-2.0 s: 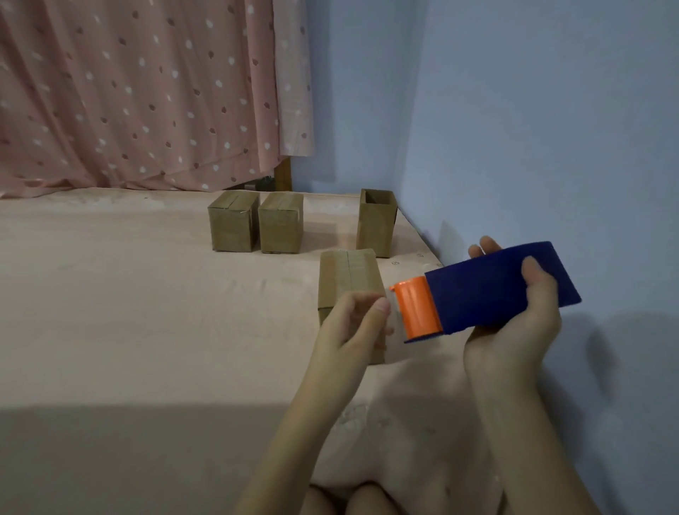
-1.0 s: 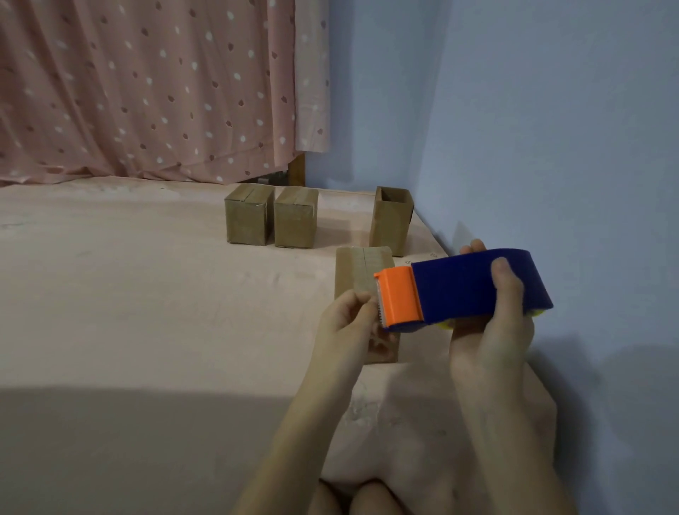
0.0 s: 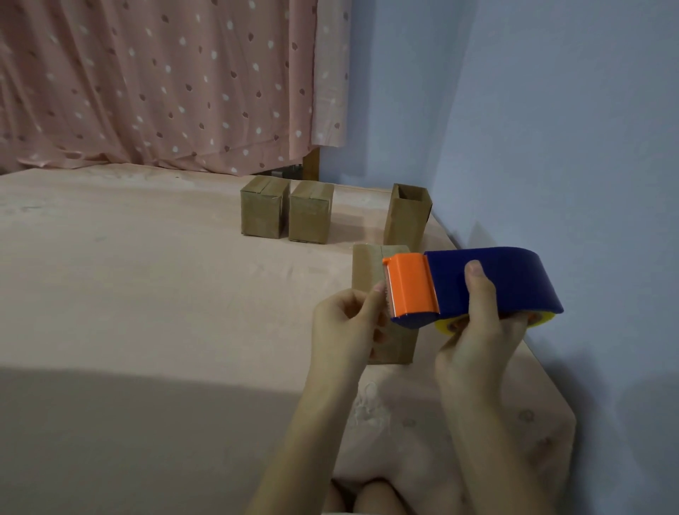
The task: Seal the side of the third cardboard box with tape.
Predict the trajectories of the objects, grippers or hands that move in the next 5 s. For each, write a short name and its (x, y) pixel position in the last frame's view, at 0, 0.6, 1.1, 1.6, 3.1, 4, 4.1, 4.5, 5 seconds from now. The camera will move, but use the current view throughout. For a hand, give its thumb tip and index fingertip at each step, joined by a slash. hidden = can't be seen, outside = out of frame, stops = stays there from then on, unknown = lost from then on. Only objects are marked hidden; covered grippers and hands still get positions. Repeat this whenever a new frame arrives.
blue and orange tape dispenser with yellow tape roll: (472, 287) (491, 277) (503, 240) (479, 232) (474, 235) (477, 238) (482, 242) (498, 269) (545, 276)
taped cardboard box: (382, 303) (382, 303) (382, 303) (382, 303) (382, 303) (382, 297) (382, 296) (390, 296) (395, 297)
left hand: (381, 282)/(390, 310) (338, 277)/(337, 304) (318, 275)/(321, 298) (317, 275)/(316, 296) (327, 300)/(330, 284) (394, 315)/(386, 306) (396, 320)/(385, 306) (387, 358)/(376, 314) (385, 353)/(378, 308)
right hand: (472, 271)/(500, 261) (507, 247)/(529, 253) (450, 225)/(504, 211) (408, 230)/(455, 214) (411, 233)/(455, 209) (414, 232)/(460, 212) (420, 237)/(465, 216) (481, 243)/(513, 240) (510, 250)/(536, 256)

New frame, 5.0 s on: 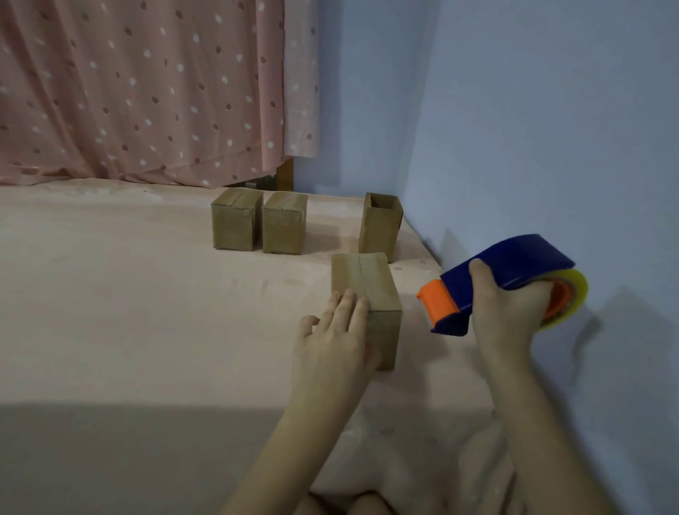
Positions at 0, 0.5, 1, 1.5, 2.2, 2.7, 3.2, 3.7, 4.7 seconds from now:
blue and orange tape dispenser with yellow tape roll: (506, 278) (452, 302) (443, 314) (490, 306) (438, 311) (441, 300) (461, 288) (463, 293) (426, 326)
taped cardboard box: (367, 306) (344, 304) (330, 291) (340, 290) (330, 294) (330, 294) (331, 287) (331, 304) (331, 304)
left hand: (360, 362)/(352, 317) (351, 318)/(336, 294) (369, 315)/(362, 295) (389, 323)/(381, 278) (381, 356)/(375, 294) (387, 357)/(369, 295) (373, 288)/(367, 269) (451, 298)/(452, 288) (412, 369)/(409, 354)
right hand: (472, 255)/(497, 260) (428, 281)/(458, 279) (432, 288)/(452, 295) (475, 281)/(500, 282) (405, 289)/(447, 290) (390, 291)/(427, 282) (429, 275)/(453, 266) (426, 323)/(433, 294) (432, 366)/(430, 334)

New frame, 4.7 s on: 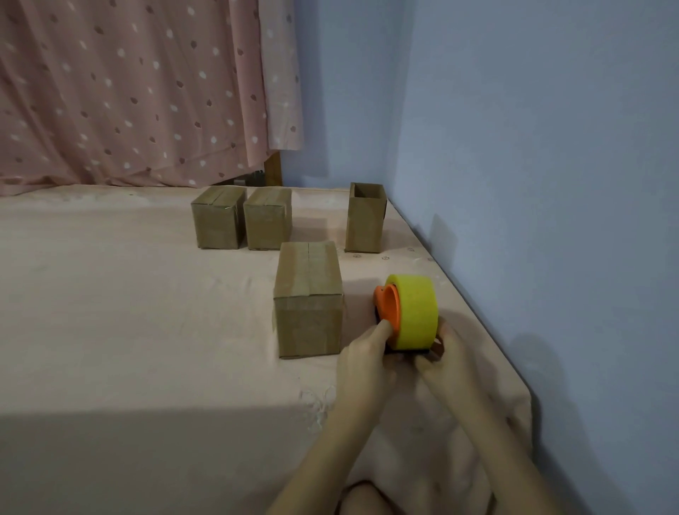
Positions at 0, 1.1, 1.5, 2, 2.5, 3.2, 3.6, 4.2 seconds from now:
left hand: (396, 358)/(391, 344) (284, 294)/(276, 261) (281, 296)/(273, 268) (272, 311)/(274, 285) (266, 306)/(270, 288) (276, 305)/(271, 286) (275, 315)/(271, 289) (280, 324)/(274, 322)
right hand: (417, 355)/(414, 322) (339, 315)/(343, 282) (334, 324)/(341, 288) (327, 334)/(341, 299) (345, 299)/(336, 273) (331, 304)/(340, 277) (342, 309)/(344, 276) (335, 319)/(342, 301)

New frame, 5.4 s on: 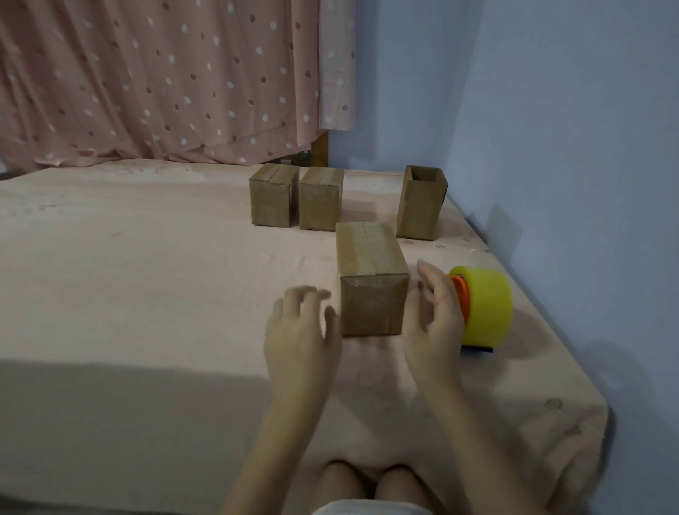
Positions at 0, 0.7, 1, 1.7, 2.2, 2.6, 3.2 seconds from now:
taped cardboard box: (372, 278) (370, 278) (370, 279) (373, 280) (376, 278) (374, 236) (366, 225)
left hand: (330, 307)/(330, 293) (362, 270)/(362, 267) (371, 282)/(355, 267) (357, 284)/(356, 267) (355, 289)/(320, 239) (367, 260)/(354, 235) (356, 247)/(345, 228)
right hand: (413, 286)/(417, 262) (383, 275)/(377, 260) (385, 279)/(380, 259) (396, 281)/(383, 259) (374, 305)/(412, 252) (371, 260)/(404, 218) (360, 247)/(392, 217)

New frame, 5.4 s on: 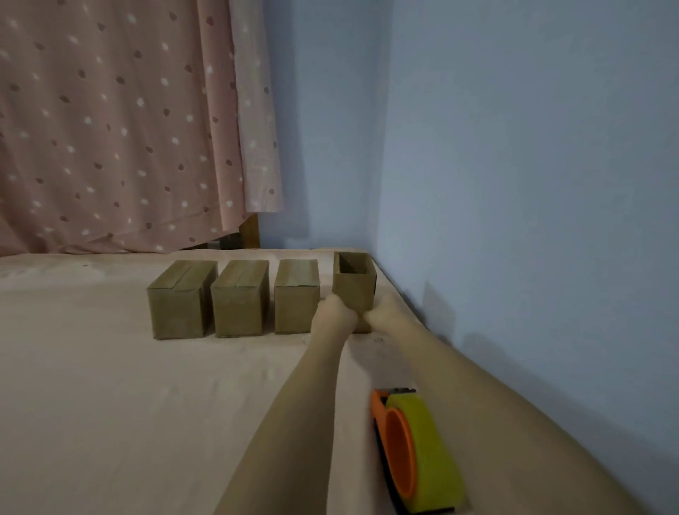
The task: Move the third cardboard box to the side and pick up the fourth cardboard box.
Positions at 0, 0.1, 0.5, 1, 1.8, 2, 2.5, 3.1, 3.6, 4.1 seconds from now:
untaped cardboard box with flaps: (354, 289) (355, 288) (355, 285) (379, 286) (333, 311) (303, 322) (264, 508) outside outside outside
left hand: (350, 309)/(340, 302) (352, 308)/(333, 295) (344, 301)/(337, 296) (348, 300)/(356, 288) (301, 293)/(262, 285) (276, 308)/(259, 285) outside/(198, 440) outside/(180, 502) outside outside/(213, 478)

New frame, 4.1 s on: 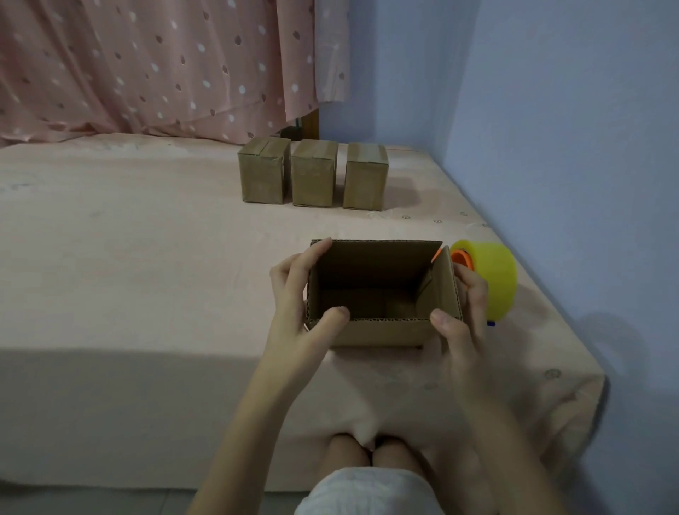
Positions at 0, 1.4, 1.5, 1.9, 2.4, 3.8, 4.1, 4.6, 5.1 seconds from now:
untaped cardboard box with flaps: (382, 298) (373, 281) (374, 280) (375, 281) (368, 281) (349, 273) (347, 274) (347, 277) (347, 284)
left hand: (340, 311)/(336, 242) (340, 251)/(324, 221) (339, 250)/(324, 220) (340, 256)/(324, 221) (304, 236)/(322, 222) (326, 243)/(310, 218) (326, 245)/(305, 219) (328, 250)/(291, 204) (318, 253)/(309, 250)
right hand: (432, 318)/(448, 264) (415, 253)/(409, 226) (415, 251)/(412, 224) (419, 250)/(414, 238) (399, 268)/(413, 254) (411, 234)/(384, 237) (385, 250)/(384, 234) (383, 250)/(403, 206) (390, 259)/(392, 254)

